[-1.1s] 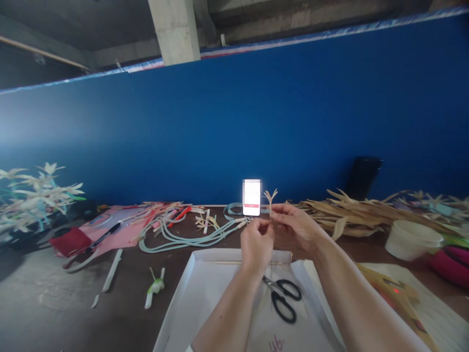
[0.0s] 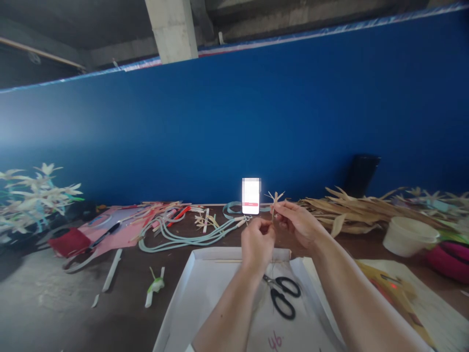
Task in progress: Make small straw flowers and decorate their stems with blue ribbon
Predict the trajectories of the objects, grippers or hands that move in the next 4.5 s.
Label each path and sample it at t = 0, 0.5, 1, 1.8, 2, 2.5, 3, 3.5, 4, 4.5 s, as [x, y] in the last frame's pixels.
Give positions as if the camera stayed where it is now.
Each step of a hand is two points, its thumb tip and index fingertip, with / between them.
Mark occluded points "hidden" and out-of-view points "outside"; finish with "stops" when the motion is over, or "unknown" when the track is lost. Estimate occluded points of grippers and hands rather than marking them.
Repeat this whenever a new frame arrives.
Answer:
small straw flower: [276, 201] [274, 201] [269, 200] [265, 198] [261, 198] [256, 199] [262, 201] [256, 205] [251, 210] [253, 211]
long thin straw strip: hidden hidden hidden hidden hidden hidden [265, 284] [262, 297] [261, 299] [260, 301]
left hand: [272, 226]/[274, 226] [272, 226]/[274, 226] [270, 223]/[271, 223] [267, 222]/[269, 221] [264, 220]/[266, 221] [262, 219]/[263, 221] [263, 220]/[268, 222] [251, 215]/[256, 218] [256, 219]/[258, 223] [258, 221]/[259, 224]
right hand: [276, 206]/[274, 211] [272, 210]/[270, 205] [273, 207]/[266, 210] [272, 220]/[265, 209] [271, 215]/[266, 208] [268, 245]/[269, 253] [273, 247]/[271, 251] [270, 252]/[267, 258] [267, 256]/[266, 264] [265, 258]/[265, 266]

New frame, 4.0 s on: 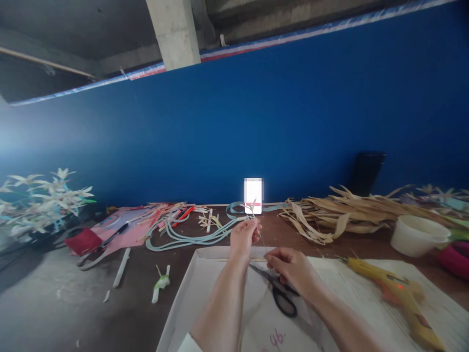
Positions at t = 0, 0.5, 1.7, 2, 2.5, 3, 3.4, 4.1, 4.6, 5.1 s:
small straw flower: [252, 209] [254, 210] [255, 210] [255, 210] [256, 210] [265, 212] [258, 213] [255, 214] [254, 213] [250, 214]
left hand: [256, 218]/[259, 222] [259, 220]/[260, 223] [259, 221]/[261, 222] [258, 221]/[262, 223] [258, 221]/[261, 223] [265, 225]/[268, 227] [262, 225]/[265, 226] [261, 224]/[263, 227] [258, 223]/[260, 225] [255, 223]/[256, 223]
right hand: [268, 254]/[267, 262] [265, 256]/[266, 265] [265, 257]/[266, 266] [264, 257]/[267, 267] [263, 256]/[264, 264] [276, 242]/[274, 248] [274, 246]/[271, 252] [272, 247]/[271, 255] [279, 250]/[277, 248] [282, 245]/[279, 249]

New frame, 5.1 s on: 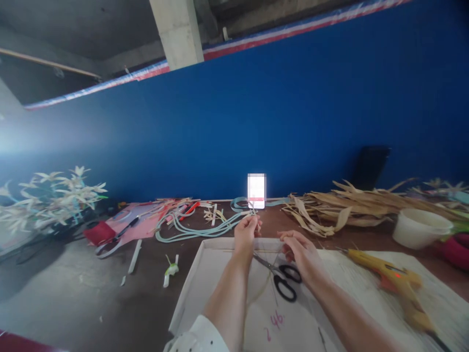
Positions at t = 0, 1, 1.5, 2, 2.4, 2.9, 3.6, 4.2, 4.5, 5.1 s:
small straw flower: [254, 208] [250, 208] [251, 210] [242, 208] [242, 207] [244, 210] [247, 211] [245, 210] [245, 208] [243, 206]
left hand: [258, 216]/[259, 217] [255, 218]/[257, 220] [255, 218]/[258, 219] [247, 216]/[251, 217] [247, 218]/[251, 218] [249, 218]/[253, 219] [251, 220]/[255, 221] [249, 219]/[254, 220] stops
right hand: [283, 237]/[281, 240] [280, 238]/[279, 239] [277, 237]/[277, 238] [284, 232]/[282, 232] [281, 231]/[285, 237] [285, 238]/[287, 235] [273, 219]/[273, 215] [266, 208]/[266, 208] unknown

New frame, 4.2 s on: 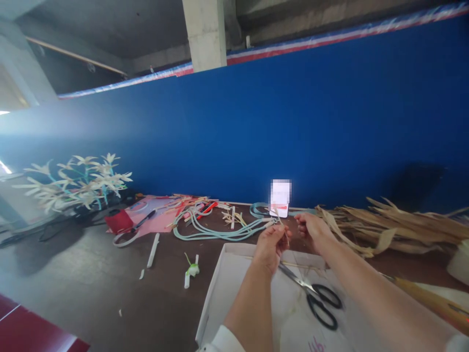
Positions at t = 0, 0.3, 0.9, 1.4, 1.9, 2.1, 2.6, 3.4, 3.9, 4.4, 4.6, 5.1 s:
short light blue ribbon: hidden hidden [251, 205] [274, 195] [296, 217] [308, 231] [308, 231] [308, 231] [308, 231] hidden hidden hidden
long light blue ribbon: [255, 207] [255, 207] [255, 207] [255, 207] [255, 207] [255, 207] [292, 211] [309, 181] [353, 167] [316, 235] [320, 236] [304, 232]

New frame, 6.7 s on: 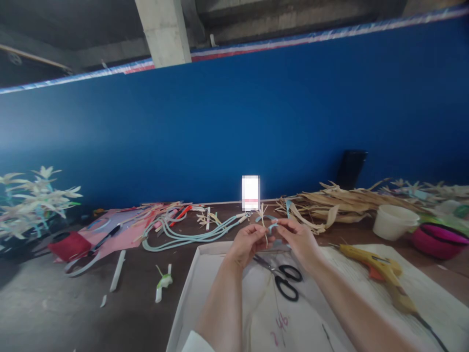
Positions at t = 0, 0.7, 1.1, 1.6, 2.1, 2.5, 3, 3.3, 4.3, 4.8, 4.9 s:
right hand: [277, 226]/[273, 222] [282, 222]/[281, 223] [285, 221]/[282, 220] [290, 214]/[283, 220] [279, 223]/[278, 223] [282, 223]/[278, 222] [284, 222]/[280, 219] [285, 221]/[282, 219] [286, 222]/[286, 220] [289, 222]/[287, 219] [290, 222]/[288, 219]

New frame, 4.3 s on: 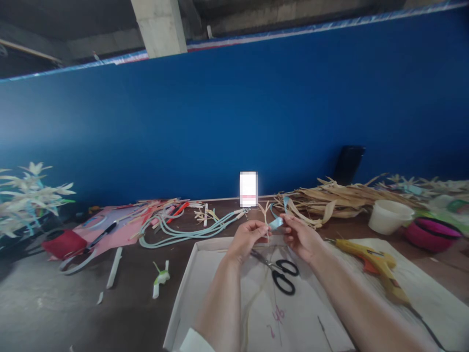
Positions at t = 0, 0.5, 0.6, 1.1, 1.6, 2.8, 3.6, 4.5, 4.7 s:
small straw flower: [265, 212] [257, 210] [257, 210] [246, 214] [246, 215] [240, 213] [238, 214] [232, 215] [232, 215]
long light blue ribbon: [278, 223] [279, 225] [280, 225] [283, 222] [283, 215] [297, 224] [321, 220] [279, 219] [276, 224]
left hand: [268, 227]/[269, 230] [262, 222]/[263, 226] [262, 222]/[262, 225] [253, 223]/[255, 225] [269, 227]/[268, 217] [245, 224]/[245, 228] [243, 230]/[239, 226] [252, 217]/[254, 214] [270, 227]/[273, 217]
right hand: [283, 218]/[283, 215] [287, 218]/[285, 215] [287, 217]/[285, 215] [291, 215]/[290, 212] [292, 208]/[289, 206] [320, 202]/[319, 202] [352, 191]/[352, 188] [281, 213]/[278, 211] [279, 215]/[275, 214]

